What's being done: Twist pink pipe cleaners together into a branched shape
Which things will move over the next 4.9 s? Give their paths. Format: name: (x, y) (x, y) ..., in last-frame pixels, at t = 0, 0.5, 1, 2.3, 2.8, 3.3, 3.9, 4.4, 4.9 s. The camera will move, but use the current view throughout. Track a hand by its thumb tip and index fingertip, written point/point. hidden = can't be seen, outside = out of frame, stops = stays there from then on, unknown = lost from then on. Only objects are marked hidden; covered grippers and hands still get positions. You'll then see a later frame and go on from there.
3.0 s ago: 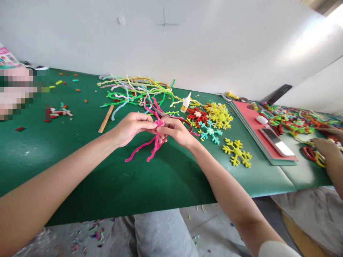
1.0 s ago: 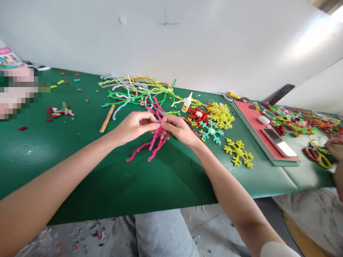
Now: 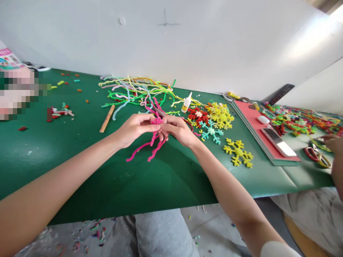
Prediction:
left hand: (162, 127)/(162, 129) (161, 124)/(158, 126) (160, 124)/(153, 128) (160, 124)/(154, 128) stops

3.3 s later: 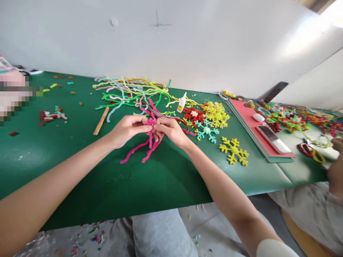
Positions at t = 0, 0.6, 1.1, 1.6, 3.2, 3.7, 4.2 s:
twisted pink pipe cleaner bunch: (152, 125) (153, 125) (154, 125) (153, 124) (162, 121) (161, 120) (158, 122)
right hand: (152, 125)/(158, 133) (153, 127)/(157, 133) (152, 125)/(156, 132) (153, 125)/(158, 132) (166, 115)/(168, 122) (169, 114)/(169, 121) (166, 119)/(166, 126)

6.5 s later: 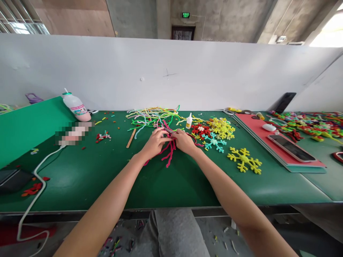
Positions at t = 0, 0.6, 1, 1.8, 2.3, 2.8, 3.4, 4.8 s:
left hand: (163, 141)/(172, 142) (161, 141)/(167, 141) (162, 141)/(167, 141) (152, 122)/(159, 126) (140, 123)/(148, 122) (137, 125)/(145, 124) (131, 124)/(140, 124) (136, 122)/(140, 126)
right hand: (176, 138)/(170, 139) (175, 138)/(169, 138) (170, 140)/(166, 141) (178, 124)/(175, 130) (190, 122)/(184, 124) (192, 122)/(188, 126) (192, 124)/(189, 132) (195, 124)/(195, 130)

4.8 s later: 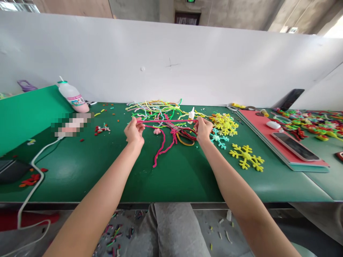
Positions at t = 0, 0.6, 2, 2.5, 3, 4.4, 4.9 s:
left hand: (136, 114)/(140, 118) (138, 118)/(141, 119) (139, 117)/(142, 123) (141, 114)/(143, 122) (137, 114)/(141, 123) (130, 108)/(136, 118) (130, 110)/(136, 115)
right hand: (198, 118)/(197, 125) (202, 113)/(195, 115) (201, 118)/(201, 124) (202, 119)/(202, 123) (201, 116)/(200, 125) stops

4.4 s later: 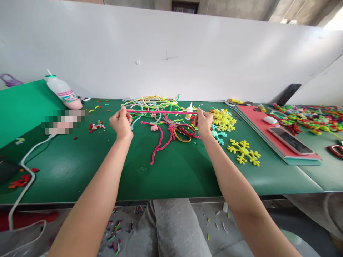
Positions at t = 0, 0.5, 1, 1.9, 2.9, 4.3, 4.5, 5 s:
long pink pipe cleaner: (161, 112) (160, 114) (165, 110) (145, 142) (157, 118) (169, 118) (172, 115) (199, 91)
left hand: (124, 103)/(131, 114) (124, 105)/(131, 111) (132, 109)/(134, 108) (162, 120)/(163, 125) (149, 116)/(152, 114) (142, 115)/(142, 124) (138, 116)/(139, 123) (136, 108)/(139, 119)
right hand: (199, 110)/(197, 119) (195, 111)/(195, 120) (199, 108)/(195, 108) (178, 118)/(175, 119) (194, 111)/(191, 110) (203, 115)/(203, 120) (212, 110)/(213, 114) (220, 108)/(222, 113)

